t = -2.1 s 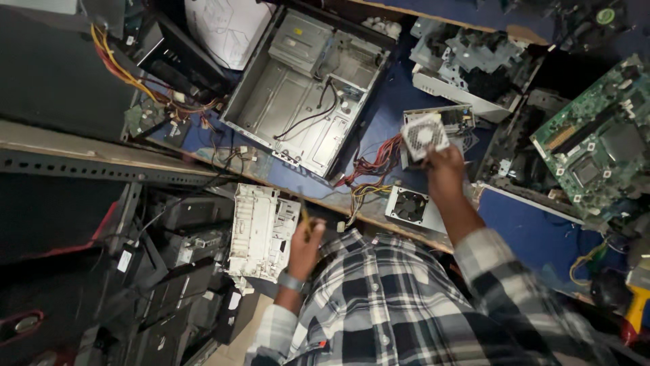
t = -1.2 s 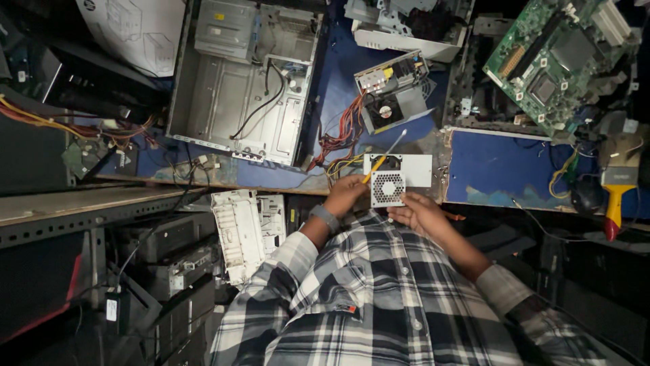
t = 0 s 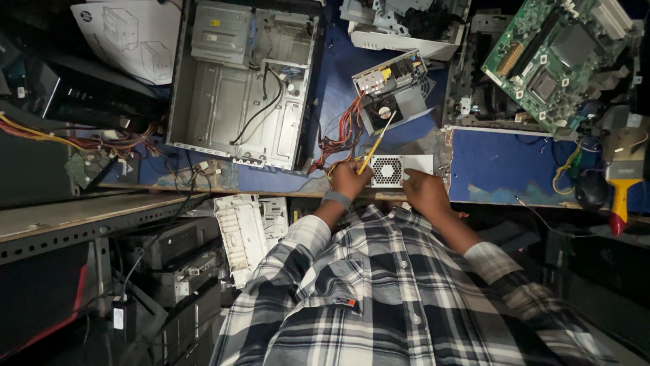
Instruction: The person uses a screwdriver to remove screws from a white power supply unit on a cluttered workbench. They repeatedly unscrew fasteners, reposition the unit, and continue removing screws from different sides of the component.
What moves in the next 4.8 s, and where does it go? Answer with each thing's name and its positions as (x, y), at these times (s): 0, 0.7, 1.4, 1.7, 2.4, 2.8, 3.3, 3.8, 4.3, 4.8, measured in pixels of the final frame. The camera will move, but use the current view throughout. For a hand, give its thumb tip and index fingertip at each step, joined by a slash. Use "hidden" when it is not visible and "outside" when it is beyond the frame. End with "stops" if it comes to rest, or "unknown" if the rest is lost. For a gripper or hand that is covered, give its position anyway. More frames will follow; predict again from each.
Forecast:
yellow long-shaft screwdriver: (371, 154) (368, 152) (369, 150) (369, 150) (370, 149) (371, 149) (374, 148) (392, 216) (426, 210) (426, 209)
left hand: (379, 164)/(375, 169) (378, 162)/(375, 165) (379, 162)/(375, 165) (379, 161)/(376, 164) (379, 160)/(376, 163) (379, 159)/(376, 161) (372, 159)/(375, 159) (396, 224)/(395, 218) (425, 213)/(429, 212) (427, 211)/(435, 210)
right hand: (394, 175)/(397, 161) (392, 175)/(394, 163) (393, 175)/(394, 159) (393, 173)/(395, 158) (394, 173)/(396, 156) (394, 171)/(396, 157) (409, 166)/(411, 155) (426, 245)/(434, 224) (440, 257)/(461, 237) (447, 220)/(445, 215)

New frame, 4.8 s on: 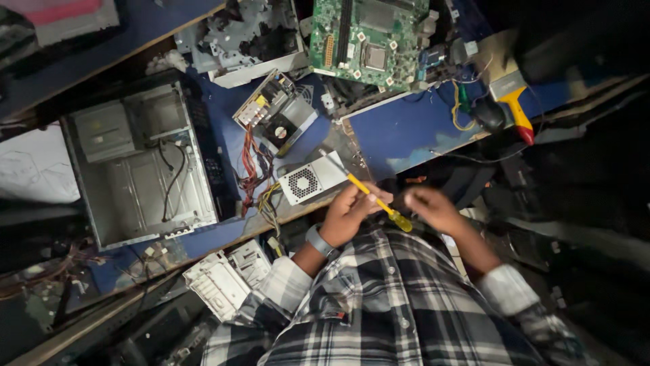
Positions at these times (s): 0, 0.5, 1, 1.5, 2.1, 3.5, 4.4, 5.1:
yellow long-shaft screwdriver: (370, 194) (339, 214) (343, 212) (352, 194) (381, 175) (401, 182) (419, 181) (420, 171)
white power supply unit: (313, 178) (313, 178) (313, 178) (313, 178) (313, 178) (313, 178) (321, 175) (330, 173)
left hand: (371, 196)/(378, 192) (344, 211)/(352, 205) (358, 202)/(356, 186) (371, 186)/(374, 182) (278, 155)/(280, 148) (318, 163)/(324, 156) (334, 170)/(325, 160) (350, 189)/(327, 157)
right hand: (394, 195)/(392, 191) (420, 90)/(428, 85) (368, 176)/(366, 174) (376, 186)/(370, 183) (417, 204)/(410, 192) (447, 210)/(444, 199) (466, 210)/(461, 199) (459, 191)/(461, 176)

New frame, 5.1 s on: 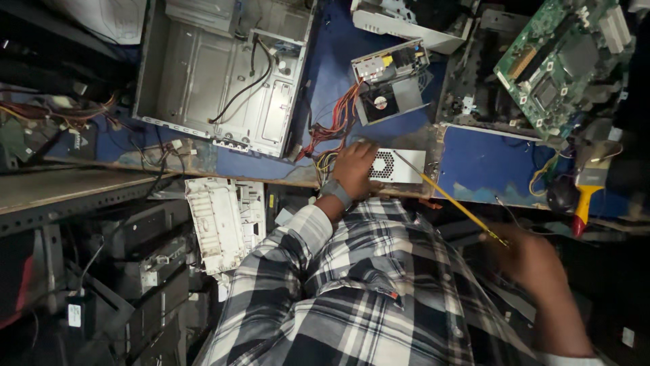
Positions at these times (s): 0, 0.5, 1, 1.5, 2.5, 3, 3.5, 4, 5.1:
yellow long-shaft screwdriver: (457, 204) (459, 201) (463, 200) (464, 204) (457, 212) (439, 196) (415, 203) (407, 212) (415, 219)
left hand: (381, 184)/(380, 144) (380, 186)/(380, 145) (380, 187)/(389, 146) (391, 186)/(394, 141) (405, 158)/(405, 158) (372, 162)/(373, 156) (346, 155)/(349, 150) (348, 155)/(353, 148) (360, 158)/(366, 152)
right hand: (484, 241)/(490, 229) (485, 235)/(491, 224) (493, 231)/(497, 221) (492, 237)/(498, 225) (483, 252)/(487, 241) (477, 248)/(475, 232) (456, 254)/(453, 236) (445, 265)/(444, 250) (454, 256)/(448, 275)

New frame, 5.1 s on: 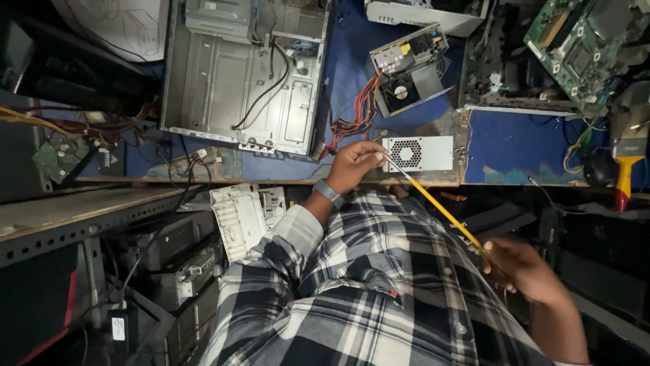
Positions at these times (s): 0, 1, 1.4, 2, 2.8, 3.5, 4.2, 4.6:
yellow long-shaft screwdriver: (443, 210) (463, 219) (467, 220) (469, 218) (469, 217) (475, 213) (454, 190) (448, 181)
left hand: (381, 154)/(386, 147) (392, 162)/(389, 137) (395, 162)/(394, 138) (398, 165)/(399, 140) (398, 165)/(399, 141) (401, 165)/(401, 143) (406, 160)/(407, 136) (407, 157)/(408, 134)
right hand: (490, 245)/(485, 266) (513, 261)/(508, 257) (508, 252)/(507, 243) (506, 247)/(509, 244) (504, 243)/(510, 241) (506, 246)/(518, 237) (496, 220)/(501, 215) (481, 197)/(497, 196)

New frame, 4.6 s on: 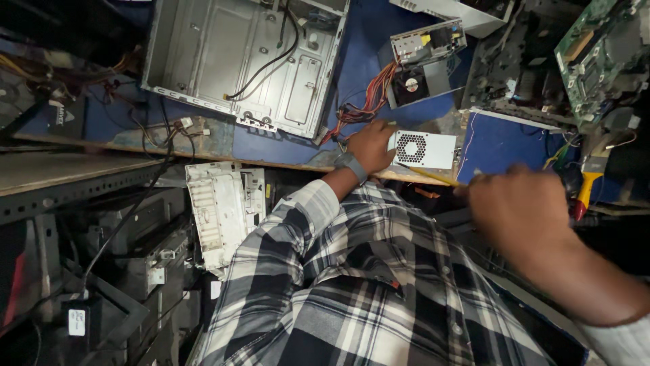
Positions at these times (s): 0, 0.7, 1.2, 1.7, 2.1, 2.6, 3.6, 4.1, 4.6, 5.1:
yellow long-shaft screwdriver: (445, 180) (448, 178) (447, 180) (446, 180) (443, 182) (445, 176) (447, 193) (436, 181) (438, 179) (446, 179)
white power supply unit: (422, 149) (422, 149) (422, 149) (421, 149) (419, 148) (419, 148) (408, 149) (415, 147) (421, 146) (424, 145)
left hand: (395, 151)/(399, 128) (397, 149)/(400, 125) (397, 150)/(401, 124) (395, 150)/(400, 126) (394, 150)/(399, 126) (391, 150)/(398, 125) (380, 152)/(387, 128) (388, 148)/(394, 125) (394, 147)/(400, 123) (397, 148)/(403, 123)
right hand: (476, 198)/(489, 199) (486, 191)/(481, 179) (487, 201)/(480, 185) (484, 199)/(481, 190) (474, 215)/(473, 195) (484, 195)/(480, 187) (483, 217)/(481, 205) (463, 203)/(468, 200) (471, 201)/(476, 193) (463, 196)/(485, 179)

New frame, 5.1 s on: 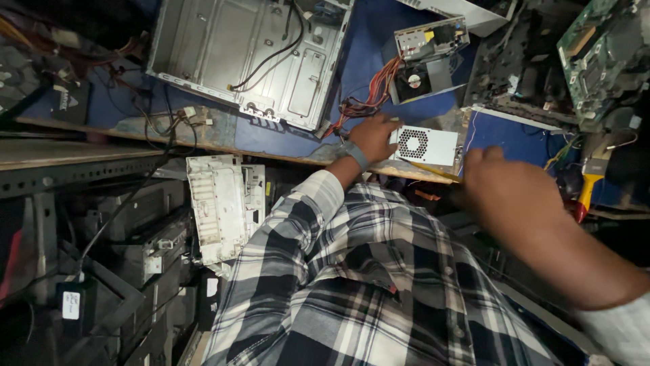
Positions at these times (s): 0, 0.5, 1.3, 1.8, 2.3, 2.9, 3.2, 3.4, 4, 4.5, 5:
yellow long-shaft screwdriver: (447, 176) (443, 176) (473, 200) (454, 211) (442, 193) (435, 185) (433, 187) (431, 187) (426, 212) (432, 213) (448, 190)
left hand: (398, 147)/(404, 123) (397, 146)/(403, 119) (385, 140)/(390, 116) (365, 160)/(368, 124) (361, 166)/(363, 123) (355, 167)/(363, 123) (348, 169)/(351, 132) (363, 166)/(359, 154) (390, 174)/(394, 178) (398, 171)/(403, 175) (390, 173)/(392, 173)
right hand: (463, 193)/(485, 176) (480, 190)/(479, 176) (494, 236)/(511, 252) (431, 240)/(432, 246) (441, 220)/(447, 236) (436, 210)/(444, 220) (440, 212)/(445, 211) (452, 222)/(454, 203) (467, 252)/(458, 234) (467, 253)/(461, 238) (492, 215)/(490, 211)

